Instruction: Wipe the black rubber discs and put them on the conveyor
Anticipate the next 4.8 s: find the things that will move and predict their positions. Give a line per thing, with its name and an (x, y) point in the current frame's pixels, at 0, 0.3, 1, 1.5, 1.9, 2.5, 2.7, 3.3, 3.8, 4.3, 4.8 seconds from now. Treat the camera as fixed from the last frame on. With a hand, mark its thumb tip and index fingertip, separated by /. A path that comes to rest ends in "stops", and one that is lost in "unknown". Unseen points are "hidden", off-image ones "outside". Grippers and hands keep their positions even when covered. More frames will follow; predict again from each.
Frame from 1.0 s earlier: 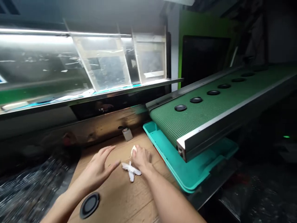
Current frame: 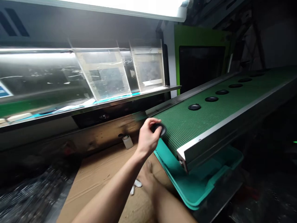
white round wiping pad: (132, 162) (132, 162) (99, 181) (97, 192) (99, 185) (107, 172) (100, 191) (101, 193) (98, 198) (97, 197) (103, 186)
black rubber disc: (159, 129) (105, 183) (99, 194) (95, 200) (97, 195) (99, 188) (98, 190) (101, 191) (100, 190) (98, 198) (100, 188)
left hand: (161, 128)/(158, 122) (107, 179)/(97, 172) (89, 187)/(99, 179) (89, 187)/(101, 177) (89, 187)/(99, 179) (88, 188)/(96, 181) (88, 187)/(96, 180) (94, 186)/(101, 181) (96, 186)/(103, 181) (93, 187)/(102, 181) (90, 186)/(99, 179)

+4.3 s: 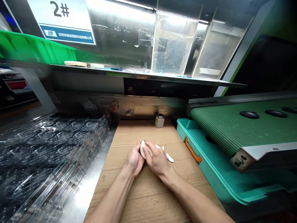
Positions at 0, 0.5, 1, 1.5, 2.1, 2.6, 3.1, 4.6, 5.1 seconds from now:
white round wiping pad: (143, 149) (149, 143) (152, 148) (152, 155) (149, 150) (165, 136) (167, 139) (168, 136) hidden
black rubber disc: (141, 150) (143, 144) (145, 147) (146, 149) (145, 150) (147, 147) (146, 145) (137, 134) hidden
left hand: (141, 141)/(147, 139) (139, 139)/(145, 137) (142, 140)/(148, 140) (146, 142)/(151, 143) (145, 142)/(150, 143) (143, 140)/(150, 140) (152, 148)/(141, 130) (140, 129)/(134, 131) (251, 110)/(241, 105)
right hand: (148, 143)/(148, 137) (150, 141)/(150, 138) (150, 146)/(148, 145) (152, 150)/(148, 151) (153, 144)/(151, 141) (167, 135)/(167, 133) (168, 136)/(168, 135) (170, 135)/(169, 136) (171, 133)/(168, 134)

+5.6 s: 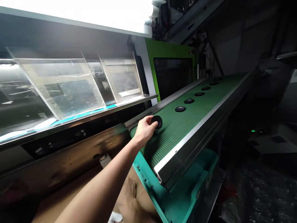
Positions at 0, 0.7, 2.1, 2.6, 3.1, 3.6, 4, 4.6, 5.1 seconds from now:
white round wiping pad: hidden (90, 202) outside outside outside outside (101, 196) outside (102, 198)
black rubber disc: (157, 122) outside outside outside outside outside outside outside outside
left hand: (159, 123)/(156, 118) outside outside outside outside outside outside outside outside
right hand: (112, 185)/(114, 181) (90, 205)/(95, 191) outside outside outside outside/(82, 214) (100, 194)/(107, 186) outside (100, 198)/(106, 187)

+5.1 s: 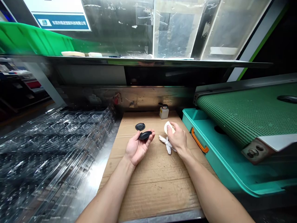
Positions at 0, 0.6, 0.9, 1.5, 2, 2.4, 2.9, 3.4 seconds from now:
white round wiping pad: (168, 128) (154, 138) (155, 142) (171, 128) (170, 131) (170, 131) (170, 131) (172, 130)
black rubber disc: (145, 136) (147, 139) (150, 141) (149, 139) (152, 137) (156, 141) (136, 143) (138, 152)
left hand: (141, 131)/(150, 129) (140, 130)/(149, 132) (145, 131)/(151, 133) (145, 133)/(152, 131) (158, 140)/(148, 129) (163, 148)/(154, 132) (137, 135)/(136, 135) (138, 145)/(134, 144)
right hand: (170, 127)/(170, 123) (156, 135)/(154, 132) (158, 136)/(156, 133) (173, 126)/(173, 124) (172, 129)/(172, 127) (171, 129)/(172, 128) (172, 129)/(172, 128) (174, 129)/(174, 127)

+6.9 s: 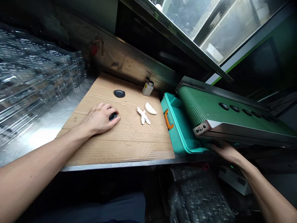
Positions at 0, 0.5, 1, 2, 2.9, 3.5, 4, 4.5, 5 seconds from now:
white round wiping pad: (150, 109) (150, 109) (150, 109) (160, 99) (131, 96) (122, 102) (126, 99) (121, 104) (127, 104)
black rubber disc: (113, 116) (107, 114) (107, 116) (144, 94) (123, 98) (125, 98) (121, 100) (127, 100) (124, 100)
black rubber disc: (214, 144) (156, 128) (140, 104) stops
left hand: (119, 118)/(118, 114) (114, 116)/(114, 110) (115, 116)/(114, 107) (147, 91)/(146, 89) (121, 90)/(130, 94) (123, 93)/(130, 95) stops
right hand: (209, 145)/(207, 141) (155, 129)/(156, 125) (145, 100)/(146, 103) (155, 102)/(162, 96) (132, 101)/(134, 94) (125, 102)/(128, 94) (130, 99)/(132, 93) (128, 100)/(130, 94) (128, 102)/(126, 103)

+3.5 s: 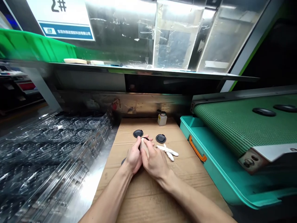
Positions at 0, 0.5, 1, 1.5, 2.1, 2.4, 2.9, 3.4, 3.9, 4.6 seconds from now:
white round wiping pad: (143, 146) (146, 143) (143, 148) (148, 147) (151, 147) (157, 147) (153, 147) (149, 137) (150, 134) (159, 136)
black rubber disc: (145, 140) (142, 143) (147, 141) (144, 142) (145, 145) (148, 147) (145, 144) (146, 144) (147, 145) (144, 143)
left hand: (142, 136)/(149, 134) (141, 135)/(149, 133) (142, 136)/(151, 136) (142, 136)/(149, 136) (145, 138)/(152, 138) (146, 139)/(152, 140) (142, 137)/(150, 138) (142, 137)/(150, 135) (143, 137)/(151, 136) (139, 138)/(147, 134)
right hand: (146, 144)/(146, 134) (150, 140)/(150, 132) (148, 141)/(149, 132) (149, 144)/(147, 144) (151, 144)/(150, 143) (155, 145)/(154, 145) (152, 143)/(151, 144) (150, 139)/(150, 133) (149, 140)/(150, 132) (162, 135)/(161, 130)

